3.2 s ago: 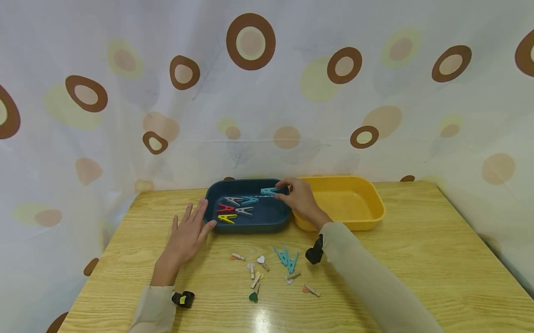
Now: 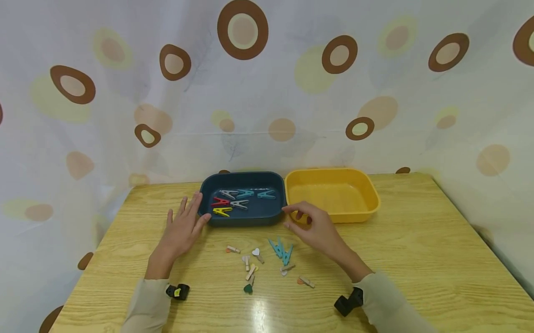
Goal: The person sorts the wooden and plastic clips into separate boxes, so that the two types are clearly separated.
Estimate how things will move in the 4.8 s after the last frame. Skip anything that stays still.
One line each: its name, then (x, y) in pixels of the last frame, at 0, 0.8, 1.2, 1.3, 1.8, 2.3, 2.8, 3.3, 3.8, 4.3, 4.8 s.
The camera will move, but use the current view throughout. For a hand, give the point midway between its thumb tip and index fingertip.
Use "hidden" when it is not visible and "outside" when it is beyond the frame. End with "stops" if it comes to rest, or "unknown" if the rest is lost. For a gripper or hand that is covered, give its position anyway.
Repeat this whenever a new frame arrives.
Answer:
light blue plastic clip: (286, 255) (286, 255) (286, 255) (286, 255) (286, 259) (286, 260) (285, 257) (285, 254) (283, 249) (280, 244) (273, 227)
right hand: (289, 216) (293, 236) (292, 241) (291, 242) (294, 248) (295, 250) (298, 248) (297, 246) (295, 244) (293, 239) (287, 225)

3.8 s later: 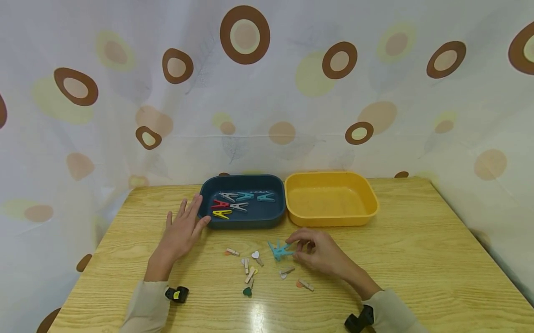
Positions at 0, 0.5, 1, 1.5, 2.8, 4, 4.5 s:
light blue plastic clip: (283, 253) (280, 247) (273, 230) (268, 220) (257, 208) (255, 201) (255, 203)
right hand: (295, 247) (292, 242) (286, 228) (281, 218) (270, 206) (266, 199) (266, 200)

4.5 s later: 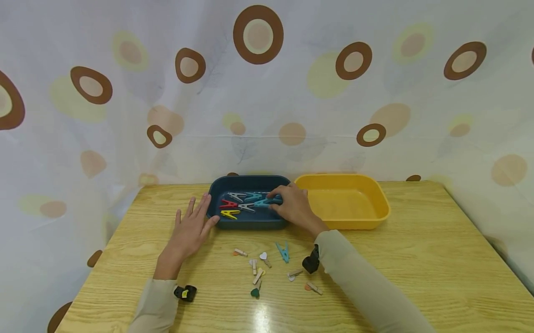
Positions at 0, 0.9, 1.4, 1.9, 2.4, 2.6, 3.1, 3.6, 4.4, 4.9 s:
light blue plastic clip: (284, 253) (284, 253) (284, 253) (284, 253) (284, 253) (283, 251) (284, 251) (284, 250) (285, 247) (288, 243)
right hand: (274, 201) (279, 197) (289, 200) (295, 219) (293, 237) (288, 243) (290, 246) (291, 248) (292, 245) (296, 241)

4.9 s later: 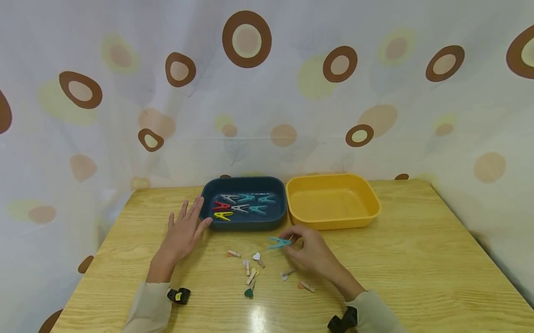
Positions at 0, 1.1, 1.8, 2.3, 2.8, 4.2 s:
light blue plastic clip: (280, 243) (280, 216) (275, 206) (274, 204) (273, 204) (267, 215)
right hand: (288, 241) (289, 215) (283, 204) (281, 202) (280, 202) (306, 198)

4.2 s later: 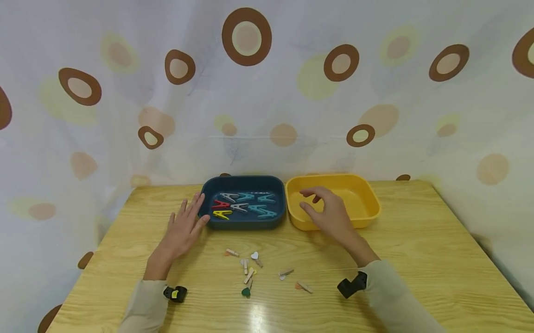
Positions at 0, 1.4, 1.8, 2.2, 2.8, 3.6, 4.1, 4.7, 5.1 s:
left hand: (215, 204) (236, 237) (241, 240) (241, 244) (241, 247) (243, 250) (243, 249) (245, 246) (247, 244)
right hand: (305, 198) (363, 194) (367, 196) (368, 199) (368, 203) unknown

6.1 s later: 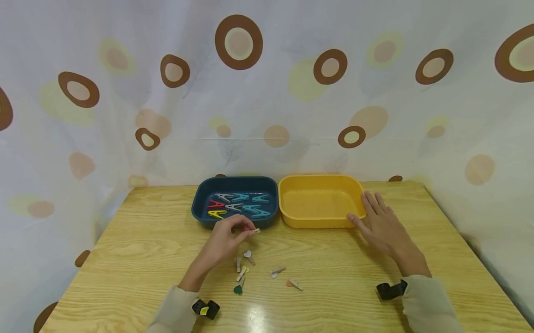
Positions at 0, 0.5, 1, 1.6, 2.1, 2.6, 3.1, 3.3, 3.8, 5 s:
wooden clip with pink heart: (255, 232) (264, 225) (273, 216) (287, 204) (301, 196) (314, 191) (318, 191) (318, 189) (318, 189) (310, 200)
left hand: (262, 229) (271, 222) (278, 213) (292, 201) (306, 194) (319, 190) (323, 190) (323, 187) stops

